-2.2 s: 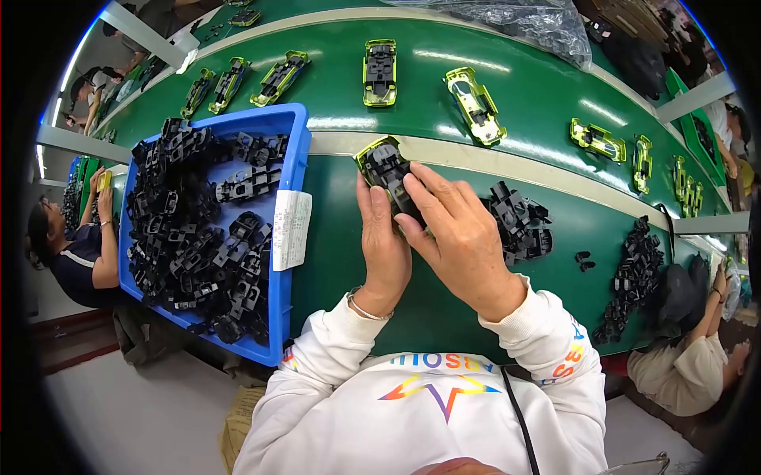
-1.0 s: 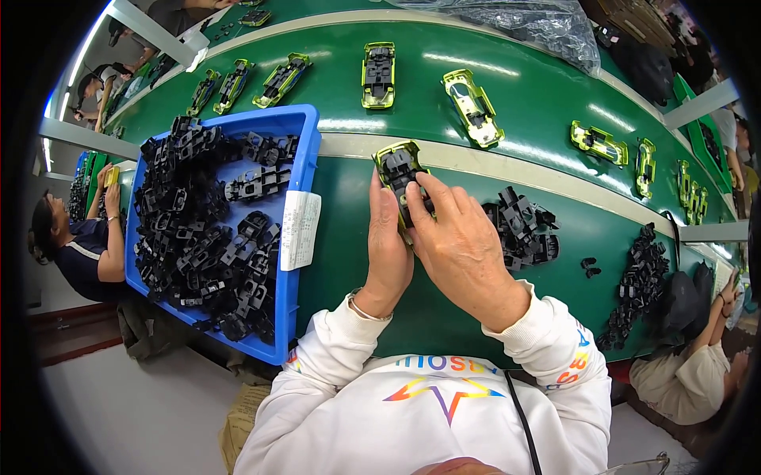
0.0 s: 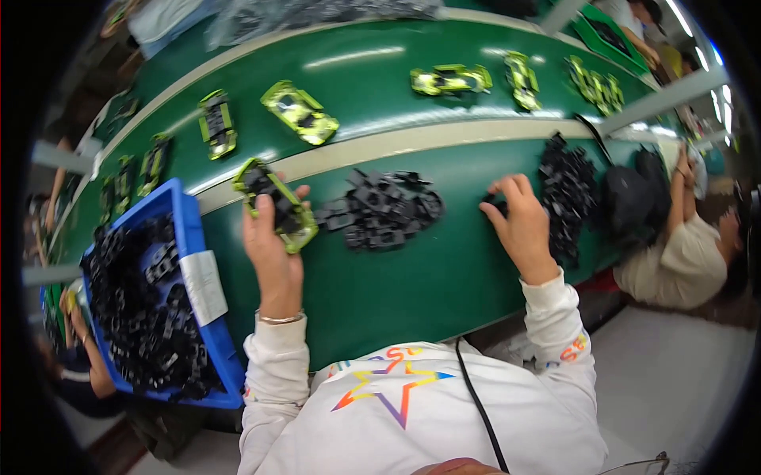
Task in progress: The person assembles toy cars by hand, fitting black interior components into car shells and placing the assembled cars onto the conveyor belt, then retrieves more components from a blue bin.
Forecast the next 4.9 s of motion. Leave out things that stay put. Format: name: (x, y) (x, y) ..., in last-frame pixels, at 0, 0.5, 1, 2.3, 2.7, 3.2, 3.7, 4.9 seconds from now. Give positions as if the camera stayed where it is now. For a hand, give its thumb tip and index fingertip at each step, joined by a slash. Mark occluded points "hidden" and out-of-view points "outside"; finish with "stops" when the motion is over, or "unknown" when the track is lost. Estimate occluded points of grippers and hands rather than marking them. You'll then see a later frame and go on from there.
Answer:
lime green toy car shell: (276, 204) (259, 215) (270, 211) (268, 216) (282, 212) (304, 120) (311, 83) (280, 97)
lime green toy car shell: (300, 113) (300, 113) (300, 113) (300, 113) (300, 113) (300, 113) (281, 117) (288, 212)
small black plastic seat piece: (493, 202) (506, 216) (517, 229) hidden hidden hidden hidden hidden
left hand: (261, 195)/(267, 175) (248, 208)/(255, 191) (252, 204)/(259, 184) (291, 217)/(281, 179) (298, 214)/(283, 179) (286, 131)/(305, 102) (273, 115)/(252, 111) (264, 195)/(282, 180)
right hand: (488, 208)/(498, 197) (500, 223)/(511, 194) (516, 237)/(520, 217) (309, 203)/(300, 175) (307, 206)/(306, 172) (333, 157)/(341, 98) (318, 93)/(332, 72) (372, 225)/(330, 189)

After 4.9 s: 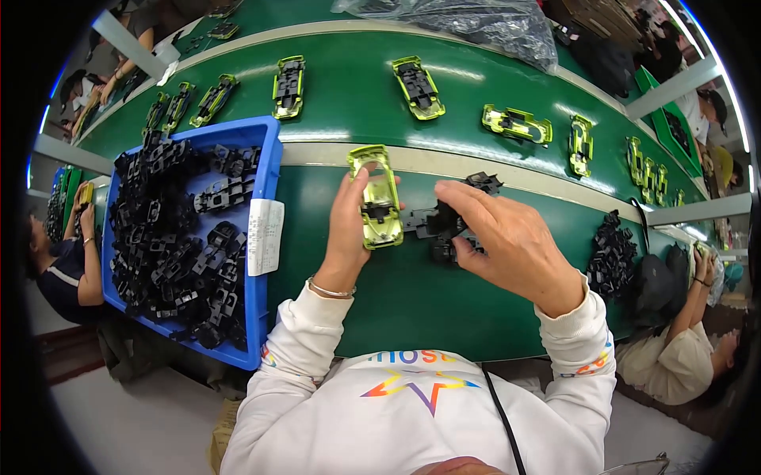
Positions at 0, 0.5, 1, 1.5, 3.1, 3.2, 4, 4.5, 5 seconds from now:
black plastic car interior: (448, 221) (394, 202) (385, 194) (379, 187) (363, 184) (364, 184) stops
bunch of small black plastic parts: hidden hidden hidden hidden (607, 274) (607, 277) (528, 232) stops
left hand: (361, 171)/(377, 163) (351, 180)/(373, 165) (349, 188)/(377, 169) (342, 187)/(376, 171) (373, 177)/(371, 157) (374, 177)/(373, 157) (372, 180)/(371, 163) (382, 184)/(379, 164) (376, 180)/(374, 161)
right hand: (465, 237)/(446, 192) (405, 229)/(410, 180) (415, 206)/(407, 194) (398, 229)/(400, 187) (593, 266)/(594, 254) (592, 273)/(595, 262) (569, 232)/(569, 221) (555, 244)/(558, 229) (572, 245)/(576, 239)

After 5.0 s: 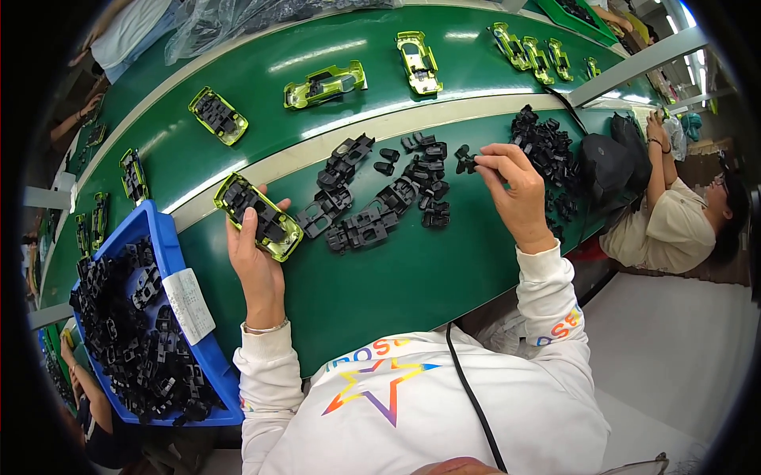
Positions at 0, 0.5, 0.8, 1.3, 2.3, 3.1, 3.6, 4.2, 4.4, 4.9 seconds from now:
lime green toy car shell: (258, 216) (269, 225) (250, 226) (263, 227) (244, 87) (181, 123) stops
lime green toy car shell: (325, 84) (325, 84) (325, 84) (325, 84) (325, 84) (273, 209) (253, 213) (249, 222) (242, 224) (230, 227)
black plastic car interior: (256, 213) (265, 219) (244, 219) (258, 219) (241, 86) (179, 120) stops
black plastic car interior: (346, 162) (346, 162) (346, 162) (346, 162) hidden hidden (353, 170) (280, 224) (273, 227) (246, 216)
small black plastic seat piece: (478, 162) (284, 212) (265, 217) hidden hidden hidden hidden hidden hidden hidden
left hand: (248, 209)/(245, 189) (229, 220)/(260, 185) (263, 222)/(254, 182) (281, 229)/(261, 186) (246, 195)/(230, 173) (237, 194)/(298, 176) (229, 198)/(268, 176) (225, 214)/(255, 179) (220, 219)/(248, 182) (216, 228)/(246, 190)
right hand: (483, 167)/(484, 159) (307, 215)/(296, 206) (292, 215)/(276, 212) (291, 213)/(282, 183) (245, 93)/(251, 92) (323, 182)/(259, 159) (373, 173)/(336, 149) (290, 242)/(275, 210) (292, 251)/(269, 213) (263, 245)/(252, 206)

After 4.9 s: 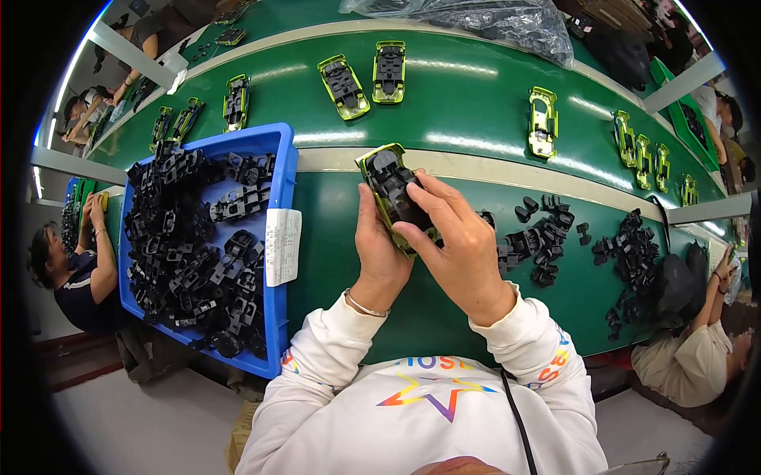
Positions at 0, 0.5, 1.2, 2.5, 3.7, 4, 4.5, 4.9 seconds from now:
lime green toy car shell: (397, 198) (389, 196) (390, 197) (396, 196) (410, 200) (409, 201) (429, 209) (428, 208)
black plastic car interior: (398, 194) (389, 191) (389, 191) (395, 189) (408, 193) (408, 195) (427, 201) (427, 198)
small black plastic seat piece: (584, 233) (584, 233) (584, 233) (584, 233) (577, 227) (587, 232) (428, 209) (435, 204)
left hand: (355, 187)/(401, 169) (349, 188)/(392, 163) (351, 187)/(402, 167) (357, 182)/(413, 176) (403, 188)/(404, 162) (374, 177)/(414, 160) (401, 189)/(428, 168) (426, 212)/(428, 173)
right hand: (403, 228)/(415, 189) (397, 231)/(412, 199) (411, 239)/(409, 201) (413, 238)/(398, 200) (577, 235)/(581, 223) (594, 239)/(595, 226) (449, 225)/(443, 210) (450, 216)/(449, 204)

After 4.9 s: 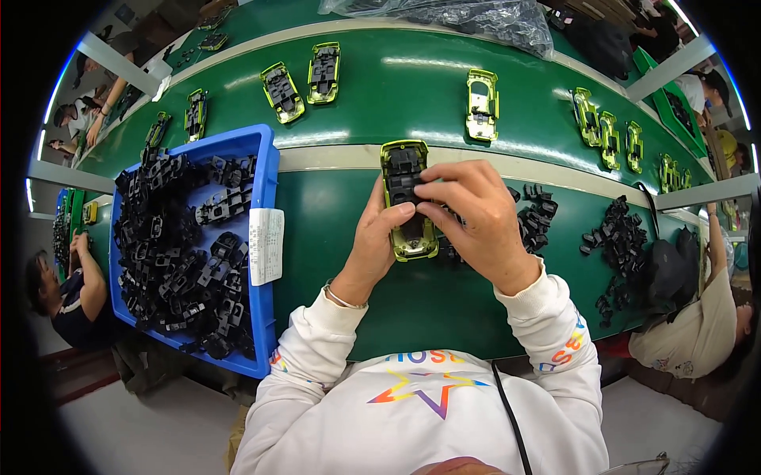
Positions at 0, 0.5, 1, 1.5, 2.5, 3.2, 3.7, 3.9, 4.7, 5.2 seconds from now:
lime green toy car shell: (408, 199) (416, 201) (408, 198) (406, 196) (379, 179) (360, 76) stops
lime green toy car shell: (482, 106) (482, 106) (482, 106) (482, 106) (482, 106) (433, 150) (393, 187) (372, 195) (403, 207) (384, 199)
black plastic car interior: (407, 190) (415, 192) (407, 190) (405, 188) (376, 173) (361, 73) stops
black plastic car interior: (438, 222) (438, 222) (438, 222) (438, 222) (438, 222) (438, 222) (438, 222) (438, 222) (434, 189) (435, 195)
left hand: (407, 205)/(408, 166) (407, 204)/(413, 173) (396, 201)/(405, 172) (400, 195)/(409, 172) (362, 176)/(383, 152) (368, 178)/(380, 157) (364, 168)/(396, 154) (339, 170)/(374, 155) (392, 181)/(407, 171) (374, 178)/(384, 165)
right hand: (430, 207)/(429, 195) (425, 203)/(424, 176) (416, 196)/(415, 174) (414, 199)/(415, 176) (404, 249)/(401, 199) (401, 102)/(406, 59) (403, 199)/(404, 136) (463, 209)/(456, 169) (430, 168)/(427, 147) (439, 218)/(472, 167)

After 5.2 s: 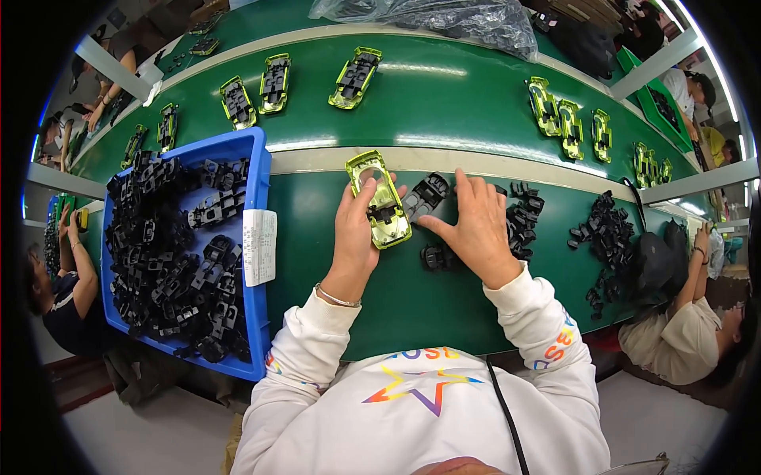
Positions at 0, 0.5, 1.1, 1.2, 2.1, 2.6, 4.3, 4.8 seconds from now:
lime green toy car shell: (378, 198) (378, 203) (366, 191) (367, 191) (369, 187) (365, 189) (375, 190) (390, 199)
black plastic car interior: (426, 196) (396, 185) (383, 195) (381, 191) (370, 186) (365, 184) (370, 184) (387, 191)
left hand: (366, 179)/(375, 167) (363, 184)/(383, 174) (333, 185)/(367, 157) (335, 184)/(370, 157) (334, 187)/(363, 161) (334, 187)/(356, 164) (367, 185)/(377, 166) (386, 189)/(381, 161)
right hand: (430, 218)/(462, 168) (405, 207)/(409, 167) (399, 223)/(407, 184) (396, 223)/(408, 189) (379, 218)/(394, 187) (382, 220)/(388, 186) (399, 230)/(385, 200) (406, 171)/(408, 152)

